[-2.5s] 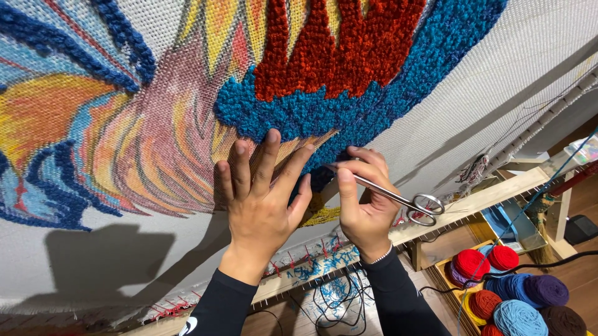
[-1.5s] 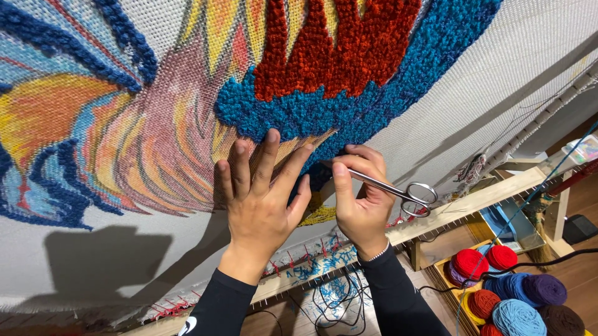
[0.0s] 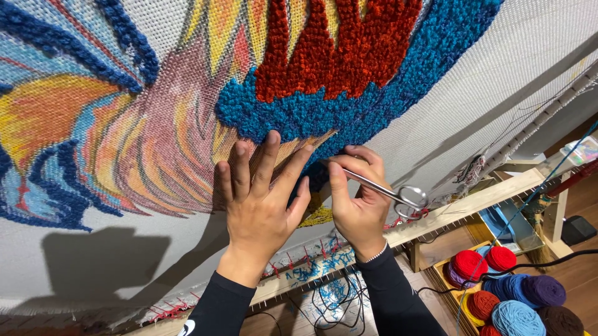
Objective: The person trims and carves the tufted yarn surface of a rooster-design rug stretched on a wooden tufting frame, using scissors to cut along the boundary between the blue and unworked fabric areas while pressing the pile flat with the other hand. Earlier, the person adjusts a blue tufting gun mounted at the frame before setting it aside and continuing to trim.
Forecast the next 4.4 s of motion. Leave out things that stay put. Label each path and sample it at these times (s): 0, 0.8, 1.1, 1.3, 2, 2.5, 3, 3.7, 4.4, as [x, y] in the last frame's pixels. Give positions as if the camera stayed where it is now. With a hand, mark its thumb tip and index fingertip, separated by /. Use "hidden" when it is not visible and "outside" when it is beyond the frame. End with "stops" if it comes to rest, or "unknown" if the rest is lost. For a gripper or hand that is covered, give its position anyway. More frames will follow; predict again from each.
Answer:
silver metal scissors: [377, 188] [358, 197] [353, 199] [374, 194] [358, 197] [373, 196] [370, 196] [359, 195] [373, 202]
right hand: [333, 168]/[332, 163] [322, 169]/[322, 163] [319, 168]/[321, 160] [331, 172]/[332, 164] [322, 169]/[322, 162] [330, 172]/[331, 165] [328, 171]/[329, 165] [323, 168]/[322, 163] [330, 173]/[330, 169]

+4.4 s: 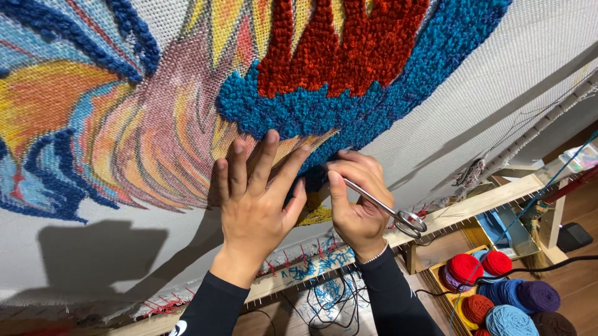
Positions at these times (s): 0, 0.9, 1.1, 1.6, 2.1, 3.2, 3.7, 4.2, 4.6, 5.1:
silver metal scissors: [376, 201] [381, 196] [372, 192] [383, 203] [368, 212] [353, 223] [333, 227] [329, 222] [318, 214] [321, 209]
left hand: [300, 179]/[305, 146] [301, 181]/[307, 148] [301, 182]/[307, 148] [300, 181]/[304, 147] [304, 180]/[307, 149] [285, 201]/[277, 171] [274, 197]/[260, 165] [274, 197]/[259, 165] [273, 193]/[257, 162] [266, 178]/[252, 144]
right hand: [332, 170]/[332, 167] [335, 171]/[335, 165] [328, 167]/[329, 163] [345, 178]/[348, 169] [331, 187]/[335, 180] [321, 201]/[323, 196] [299, 203]/[302, 197] [295, 199]/[297, 193] [286, 187]/[287, 180] [288, 187]/[289, 182]

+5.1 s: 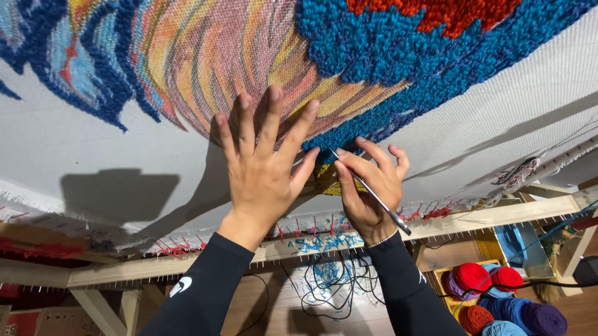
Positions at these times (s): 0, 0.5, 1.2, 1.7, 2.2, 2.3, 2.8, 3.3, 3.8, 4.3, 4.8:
silver metal scissors: [372, 193] [367, 187] [367, 187] [361, 186] [362, 187] [359, 187] [362, 186] [366, 184] [364, 183] [370, 197] [377, 206]
left hand: [316, 148]/[315, 106] [319, 149]/[314, 108] [317, 142]/[306, 103] [316, 143]/[305, 105] [317, 146]/[306, 107] [315, 147]/[306, 107] [317, 144]/[305, 105] [318, 148]/[306, 109] [314, 149]/[306, 110] [311, 156]/[307, 116] [304, 149]/[308, 116]
right hand: [338, 163]/[342, 157] [334, 156]/[336, 150] [332, 159]/[335, 154] [328, 155]/[331, 151] [328, 154]/[331, 150] [325, 153]/[329, 148] [329, 157]/[333, 154] [329, 157]/[333, 154] [328, 154]/[331, 150] [336, 169]/[338, 162] [347, 189]/[351, 179]

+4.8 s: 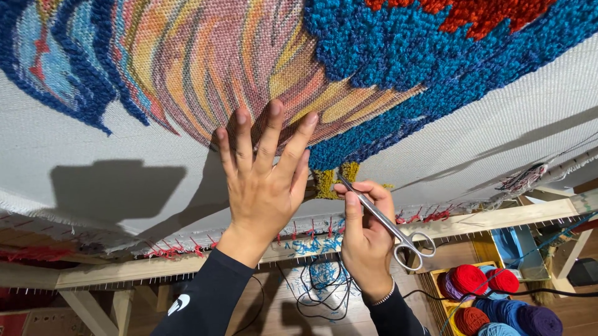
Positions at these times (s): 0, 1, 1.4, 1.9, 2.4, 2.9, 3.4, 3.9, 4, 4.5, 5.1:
silver metal scissors: [382, 217] [361, 204] [365, 202] [350, 197] [361, 199] [361, 201] [362, 200] [358, 196] [358, 194] [354, 206] [353, 205]
left hand: [305, 153]/[312, 118] [315, 158]/[312, 117] [314, 157]/[310, 115] [312, 157]/[309, 114] [312, 157]/[308, 115] [312, 157]/[307, 115] [312, 158]/[308, 114] [312, 163]/[308, 118] [311, 167]/[308, 120] [310, 166]/[308, 120] [305, 161]/[307, 120]
right hand: [351, 198]/[355, 187] [327, 172]/[330, 162] [333, 173]/[334, 167] [321, 164]/[324, 156] [328, 169]/[331, 164] [329, 170]/[330, 165] [329, 170]/[331, 165] [324, 166]/[327, 160] [324, 166]/[327, 159] [324, 177]/[325, 172] [321, 175]/[322, 169]

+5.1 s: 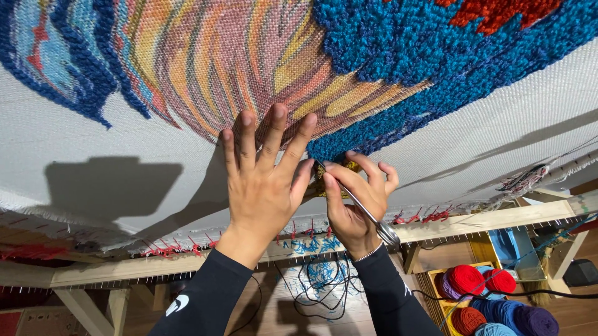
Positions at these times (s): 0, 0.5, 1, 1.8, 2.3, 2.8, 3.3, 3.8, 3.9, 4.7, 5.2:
silver metal scissors: [359, 204] [353, 198] [341, 196] [354, 199] [355, 200] [358, 198] stops
right hand: [326, 174]/[328, 169] [322, 169]/[324, 164] [316, 169]/[318, 157] [322, 170]/[326, 164] stops

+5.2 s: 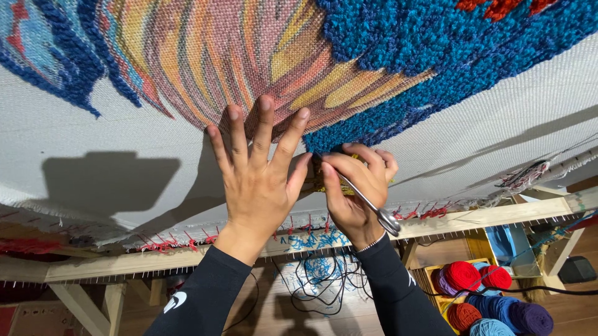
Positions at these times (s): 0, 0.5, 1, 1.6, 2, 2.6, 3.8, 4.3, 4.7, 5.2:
silver metal scissors: [358, 192] [352, 192] [356, 193] [353, 192] [356, 196] [355, 197] [345, 193] [350, 194] stops

